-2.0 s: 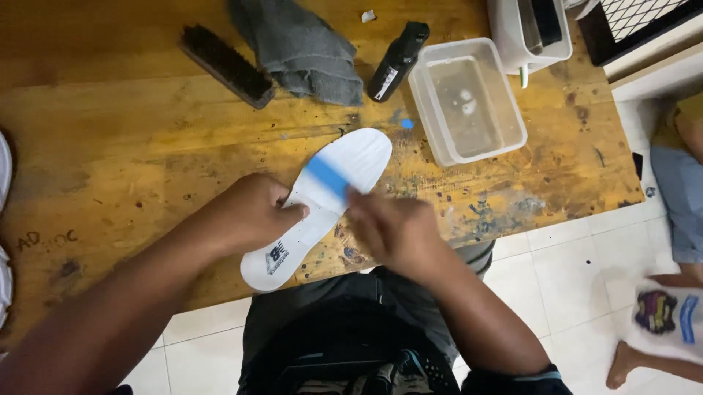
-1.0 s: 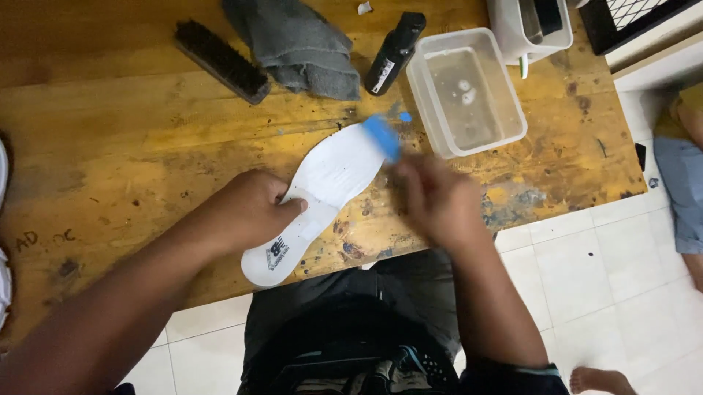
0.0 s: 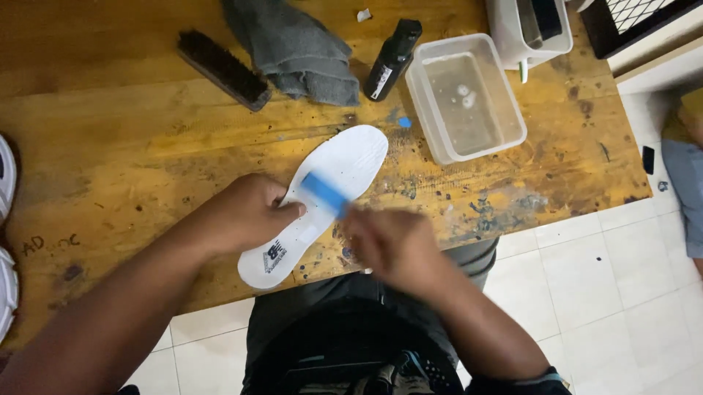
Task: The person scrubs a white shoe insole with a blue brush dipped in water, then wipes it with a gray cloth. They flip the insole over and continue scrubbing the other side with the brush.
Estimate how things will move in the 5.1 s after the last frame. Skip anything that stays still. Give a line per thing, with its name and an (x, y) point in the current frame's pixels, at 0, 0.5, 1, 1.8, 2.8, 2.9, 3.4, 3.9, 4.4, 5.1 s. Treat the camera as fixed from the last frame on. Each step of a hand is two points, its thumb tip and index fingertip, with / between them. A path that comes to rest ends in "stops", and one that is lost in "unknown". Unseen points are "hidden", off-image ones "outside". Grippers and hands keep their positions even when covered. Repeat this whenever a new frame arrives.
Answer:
blue and red scrub brush: (347, 212) (387, 171) (389, 170) (417, 174) (428, 162) (428, 161) (436, 160) (442, 162) (442, 164) (418, 169)
gray cloth: (293, 49) (293, 49) (293, 49) (293, 49) (293, 49) (293, 49) (293, 49) (293, 49) (306, 61) (399, 171)
left hand: (299, 202)/(280, 232) (299, 203)/(281, 231) (299, 201)/(282, 230) (304, 199)/(287, 231) (285, 182)/(273, 207) (286, 184)/(270, 204) (282, 172)/(280, 186) (302, 97)/(283, 59) (283, 52)/(312, 34) (415, 161)/(423, 164)
right hand: (346, 229)/(342, 224) (386, 184)/(387, 177) (390, 181)/(388, 172) (421, 193)/(425, 167) (424, 185)/(419, 167) (424, 185)/(418, 167) (426, 187)/(426, 166) (421, 190)/(435, 168) (421, 194)/(435, 166) (423, 243)/(471, 206)

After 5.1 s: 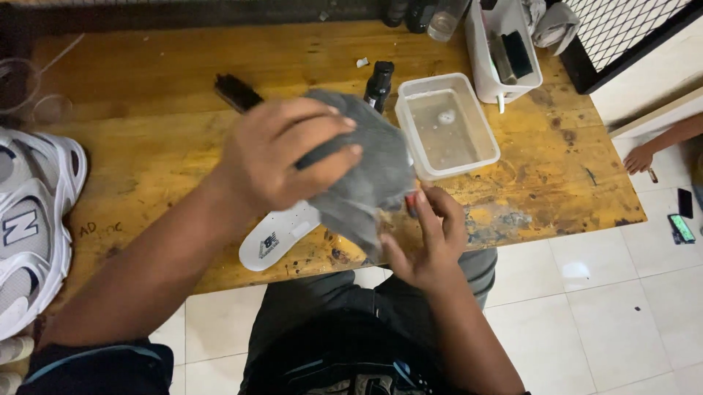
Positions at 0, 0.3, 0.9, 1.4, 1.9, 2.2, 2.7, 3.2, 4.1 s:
white shoe insole: (294, 219) (298, 214) (304, 203) (297, 209) (291, 217) (291, 220) (294, 214) (293, 212) (290, 226)
gray cloth: (357, 165) (398, 207) (385, 163) (250, 210) (254, 202) (265, 179) (281, 155) (285, 143) (276, 157)
left hand: (358, 149)/(358, 148) (380, 211)/(381, 169) (294, 250)/(258, 206) (279, 260)/(251, 233) (277, 258)/(254, 227) (277, 257)/(254, 224) (276, 259)/(253, 225) (276, 262)/(252, 229) (272, 275)/(248, 240)
right hand: (386, 232)/(419, 196) (421, 198)/(443, 149) (366, 185)/(377, 165) (282, 230)/(256, 203) (282, 218)/(283, 204) (296, 196)/(299, 179) (314, 170)/(317, 153) (312, 151)/(319, 143) (309, 167)/(310, 157)

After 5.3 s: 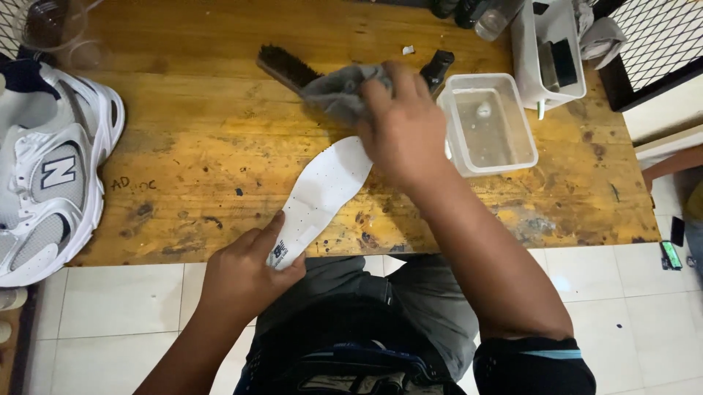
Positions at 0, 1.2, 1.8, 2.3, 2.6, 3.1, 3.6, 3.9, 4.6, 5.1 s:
white shoe insole: (320, 200) (308, 207) (298, 185) (312, 133) (345, 101) (373, 85) (333, 113) (329, 128) (329, 147) (330, 145)
gray cloth: (346, 91) (340, 78) (342, 68) (369, 64) stops
left hand: (296, 256)/(279, 214) (283, 259)/(263, 222) (274, 249)/(240, 220) (300, 208)/(266, 180) (333, 184)/(302, 149) (365, 199)/(325, 140) (302, 149)/(265, 128) (271, 133)/(245, 102) (268, 143)/(266, 145) (265, 143)/(266, 149)
right hand: (362, 108)/(370, 92) (366, 85)/(372, 68) (352, 111)/(352, 71) (382, 134)/(372, 131) (365, 153)/(357, 141) (372, 148)/(375, 148) (384, 135)/(375, 133) (380, 133)/(372, 128) (374, 138)/(366, 133) (368, 142)/(365, 119)

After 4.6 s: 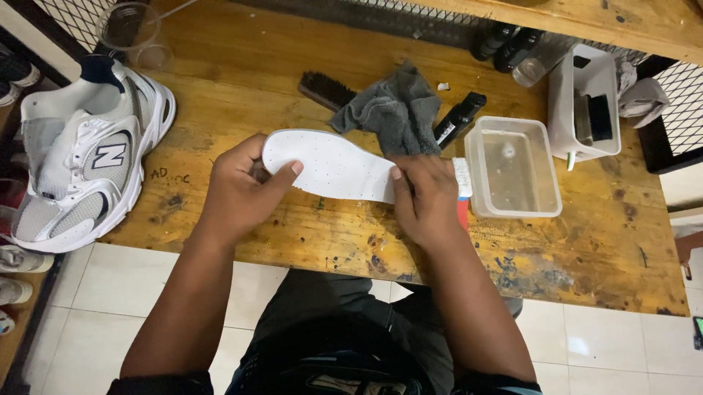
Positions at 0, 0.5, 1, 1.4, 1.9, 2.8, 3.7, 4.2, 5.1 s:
white shoe insole: (351, 171) (352, 169) (361, 164) (365, 163) (365, 162) (364, 162) (368, 169) (376, 167) (377, 165)
left hand: (296, 159)/(293, 161) (293, 159)/(293, 165) (306, 179)/(297, 187) (311, 188)/(305, 193) (309, 190)/(301, 195) (313, 191)/(306, 193) (328, 208)/(324, 207) (351, 211)/(342, 210) (355, 209)/(345, 208)
right hand: (396, 168)/(388, 162) (389, 171)/(389, 150) (364, 184)/(364, 174) (363, 184)/(370, 182) (362, 185)/(367, 185) (360, 189)/(370, 187) (372, 177)/(375, 175) stops

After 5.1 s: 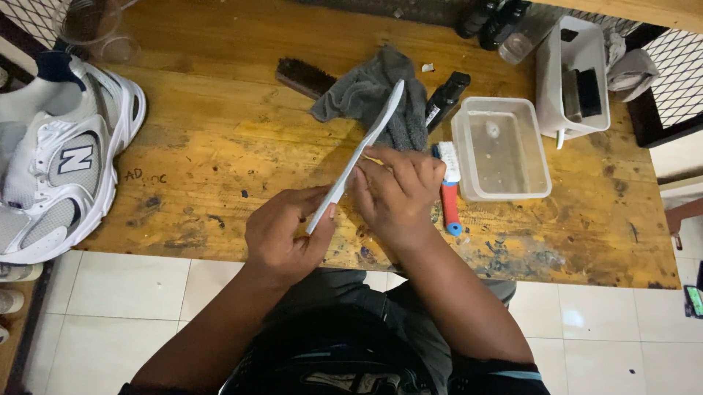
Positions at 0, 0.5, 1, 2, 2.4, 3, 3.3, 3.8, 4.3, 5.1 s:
white shoe insole: (357, 156) (365, 157) (358, 157) (357, 163) (338, 147) (332, 150) (334, 150) (331, 145) (338, 154) (339, 156)
left hand: (336, 204)/(326, 203) (335, 205)/(325, 202) (308, 193)/(299, 201) (322, 202)/(313, 210) (274, 190)/(264, 192) (274, 194)/(259, 199) (275, 196)/(259, 194) (264, 186)/(250, 186) (280, 196)/(269, 201) (278, 196)/(270, 201)
right hand: (357, 163)/(357, 165) (364, 165)/(364, 167) (376, 164)/(372, 164) (366, 170)/(364, 170) (378, 171)/(375, 170) (355, 174)/(352, 170) (355, 172)/(359, 159) (373, 172)/(376, 172) (343, 182)/(341, 160) (344, 185)/(346, 181)

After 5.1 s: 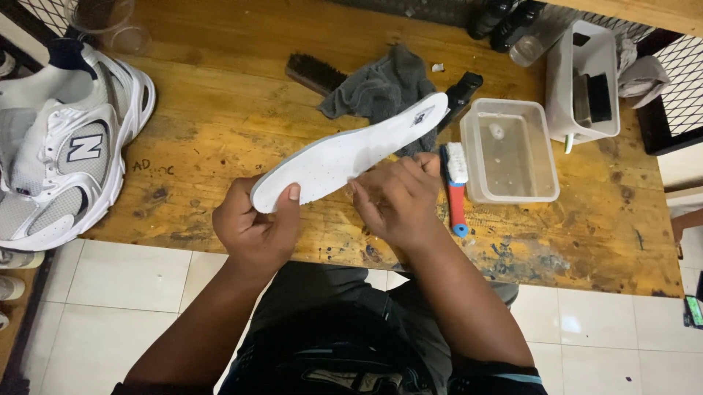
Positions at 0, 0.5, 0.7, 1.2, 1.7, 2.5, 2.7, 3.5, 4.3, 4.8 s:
white shoe insole: (349, 153) (341, 150) (337, 149) (299, 145) (292, 166) (309, 183) (310, 184) (318, 192) (327, 193) (327, 194)
blue and red scrub brush: (456, 189) (456, 189) (456, 189) (456, 189) (453, 190) (453, 187) (453, 189) (476, 201) (534, 162) (521, 162)
left hand: (288, 190)/(278, 195) (278, 179)/(269, 184) (272, 174)/(264, 177) (228, 170)/(224, 164) (238, 178)/(235, 175) (246, 209)/(258, 195) (238, 215)/(257, 193) (248, 187)/(263, 196) (277, 189)/(280, 178) (284, 188)/(281, 185)
right hand: (353, 181)/(356, 178) (355, 181)/(360, 171) (356, 183)/(362, 170) (378, 185)/(382, 177) (446, 214)/(467, 211) (454, 215)/(469, 206) (455, 216)/(467, 201) (487, 223)/(484, 217) (541, 174)/(540, 159) (529, 179)/(517, 159)

